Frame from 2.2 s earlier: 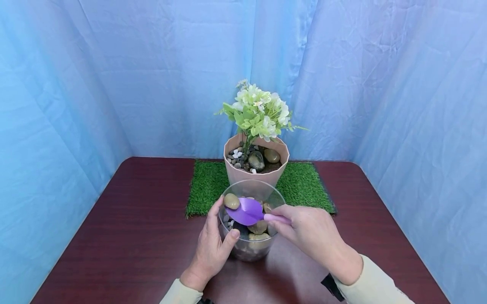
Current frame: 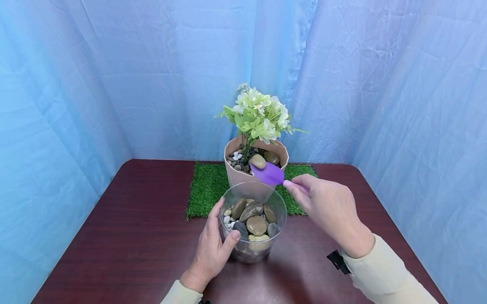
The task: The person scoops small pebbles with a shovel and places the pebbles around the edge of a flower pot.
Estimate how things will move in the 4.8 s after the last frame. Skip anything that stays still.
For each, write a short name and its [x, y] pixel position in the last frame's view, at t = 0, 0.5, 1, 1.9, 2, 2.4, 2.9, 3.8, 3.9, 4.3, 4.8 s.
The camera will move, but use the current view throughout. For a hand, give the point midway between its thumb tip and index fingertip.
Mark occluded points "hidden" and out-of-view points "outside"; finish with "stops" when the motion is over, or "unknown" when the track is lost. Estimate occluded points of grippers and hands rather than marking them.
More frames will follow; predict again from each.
purple shovel with pink handle: [274, 177] [276, 170] [278, 163] [278, 156] [278, 156] [277, 156] [276, 156] [273, 158] stops
small olive-tan oval pebble: [258, 161] [262, 155] [265, 151] [267, 146] [267, 146] [267, 146] [266, 146] [264, 149] stops
right hand: [290, 185] [292, 177] [290, 170] [288, 162] [288, 162] [286, 162] stops

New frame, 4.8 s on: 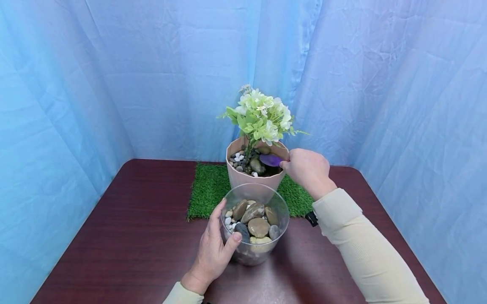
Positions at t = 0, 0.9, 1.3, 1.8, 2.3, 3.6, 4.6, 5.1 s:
purple shovel with pink handle: [275, 160] [277, 160] [278, 158] [276, 159] [278, 159] [291, 168] [282, 197] [280, 198]
right hand: [287, 167] [290, 168] [289, 166] [288, 166] [289, 165] [307, 177] [307, 201] [307, 201]

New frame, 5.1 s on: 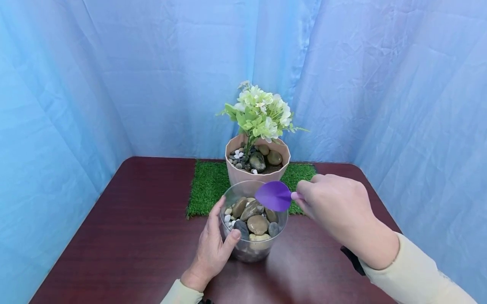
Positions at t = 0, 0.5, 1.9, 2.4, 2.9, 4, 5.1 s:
purple shovel with pink handle: [279, 196] [274, 195] [273, 199] [273, 202] [271, 205] [263, 209] [256, 213]
elongated mottled gray-brown stone: [252, 209] [252, 209] [251, 213] [250, 213] [250, 214] [240, 216] [237, 217]
right hand: [306, 199] [302, 190] [294, 194] [293, 197] [289, 201] [279, 206] [271, 212]

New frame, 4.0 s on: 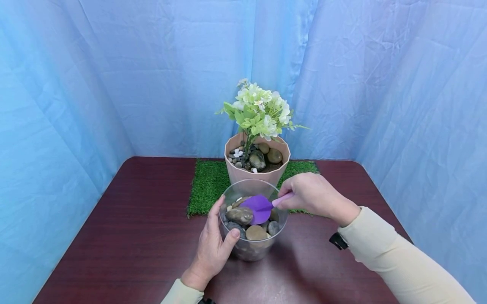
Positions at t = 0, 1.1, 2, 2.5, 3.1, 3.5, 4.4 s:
purple shovel with pink handle: [262, 208] [255, 212] [255, 214] [255, 213] [257, 213] [260, 205] [262, 178]
elongated mottled gray-brown stone: [240, 215] [237, 216] [236, 215] [237, 210] [240, 207] [243, 198] [248, 169]
right hand: [279, 205] [270, 211] [272, 215] [274, 218] [277, 218] [277, 212] [279, 186]

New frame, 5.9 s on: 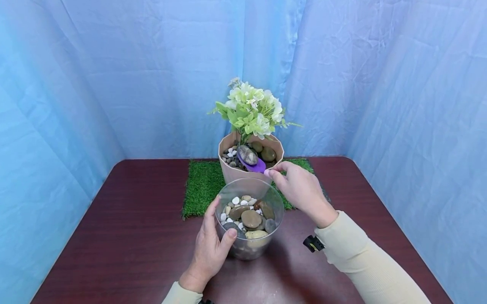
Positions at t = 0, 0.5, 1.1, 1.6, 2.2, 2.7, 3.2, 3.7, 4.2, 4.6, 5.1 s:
purple shovel with pink handle: [257, 166] [258, 165] [256, 161] [265, 155] [276, 156] [272, 167] [268, 187] [270, 196] [269, 199] [269, 199] [269, 203]
elongated mottled gray-brown stone: [247, 155] [251, 153] [266, 159] stops
right hand: [270, 172] [270, 171] [272, 171] [280, 165] [294, 172] [293, 181] [290, 193] [290, 198] [291, 198] stops

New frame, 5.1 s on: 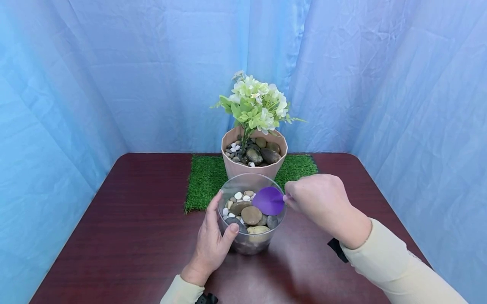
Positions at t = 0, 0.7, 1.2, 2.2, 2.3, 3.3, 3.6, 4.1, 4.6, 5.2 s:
purple shovel with pink handle: [272, 200] [270, 206] [269, 209] [266, 208] [266, 208] [259, 211] [259, 211] [257, 211] [256, 214] [255, 219]
right hand: [298, 196] [292, 203] [286, 205] [284, 205] [284, 204] [280, 207] [279, 206] [278, 206] [277, 211] [271, 216]

